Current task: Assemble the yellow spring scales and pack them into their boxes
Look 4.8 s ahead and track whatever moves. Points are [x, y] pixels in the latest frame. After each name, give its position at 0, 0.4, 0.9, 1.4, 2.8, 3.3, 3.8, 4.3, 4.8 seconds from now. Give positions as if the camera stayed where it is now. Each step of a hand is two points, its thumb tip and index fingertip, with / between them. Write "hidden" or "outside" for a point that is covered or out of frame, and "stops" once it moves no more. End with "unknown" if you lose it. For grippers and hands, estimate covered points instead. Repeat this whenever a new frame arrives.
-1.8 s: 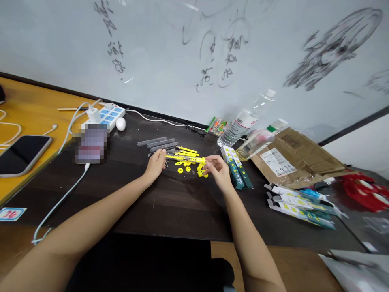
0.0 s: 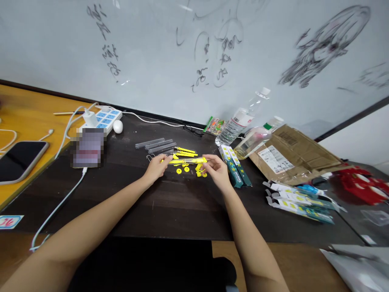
yellow spring scale body with clear tube: [186, 161] [185, 160] [185, 160] [184, 160] [184, 159] [181, 153] [181, 153] [183, 159] [183, 158]
small yellow plastic end cap: hidden hidden hidden hidden hidden hidden hidden [198, 170] [205, 160]
right hand: [204, 164]/[203, 157] [205, 162]/[205, 157] [205, 162]/[205, 159] [204, 162]/[205, 158] [202, 166]/[203, 159] [212, 162]/[210, 159] [203, 168]/[200, 168] [196, 169]/[195, 169] [208, 159]/[209, 157]

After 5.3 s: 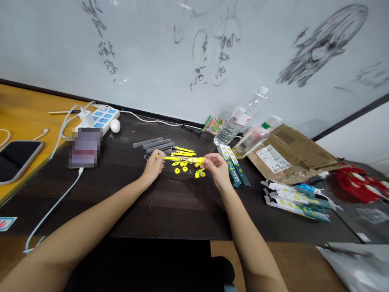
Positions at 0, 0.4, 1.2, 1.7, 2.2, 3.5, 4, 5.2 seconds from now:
small yellow plastic end cap: [202, 161] [202, 161] [202, 159] [200, 159] [201, 160] [205, 169] stops
right hand: [204, 160]/[206, 157] [205, 159]/[205, 158] [203, 160]/[202, 158] [204, 160]/[202, 158] [210, 155]/[207, 162] [203, 172]/[207, 169] [203, 173]/[206, 169] [205, 168]/[208, 171]

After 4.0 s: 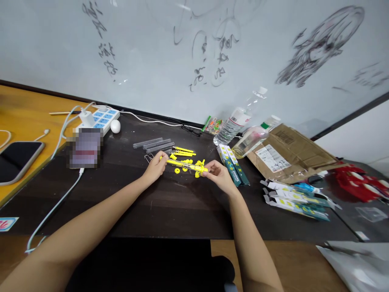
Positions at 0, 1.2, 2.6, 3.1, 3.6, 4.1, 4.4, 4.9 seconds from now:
right hand: [203, 173]/[206, 169] [205, 168]/[208, 171] stops

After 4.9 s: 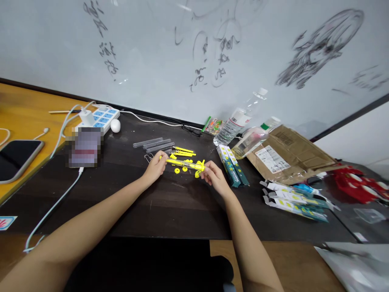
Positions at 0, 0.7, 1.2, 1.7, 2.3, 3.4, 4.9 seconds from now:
left hand: [168, 156]/[167, 160] [168, 156]/[167, 160] [168, 156]/[167, 160] [169, 155]/[167, 160] [169, 156]/[167, 160] [169, 156]/[167, 160] [168, 154]/[159, 154]

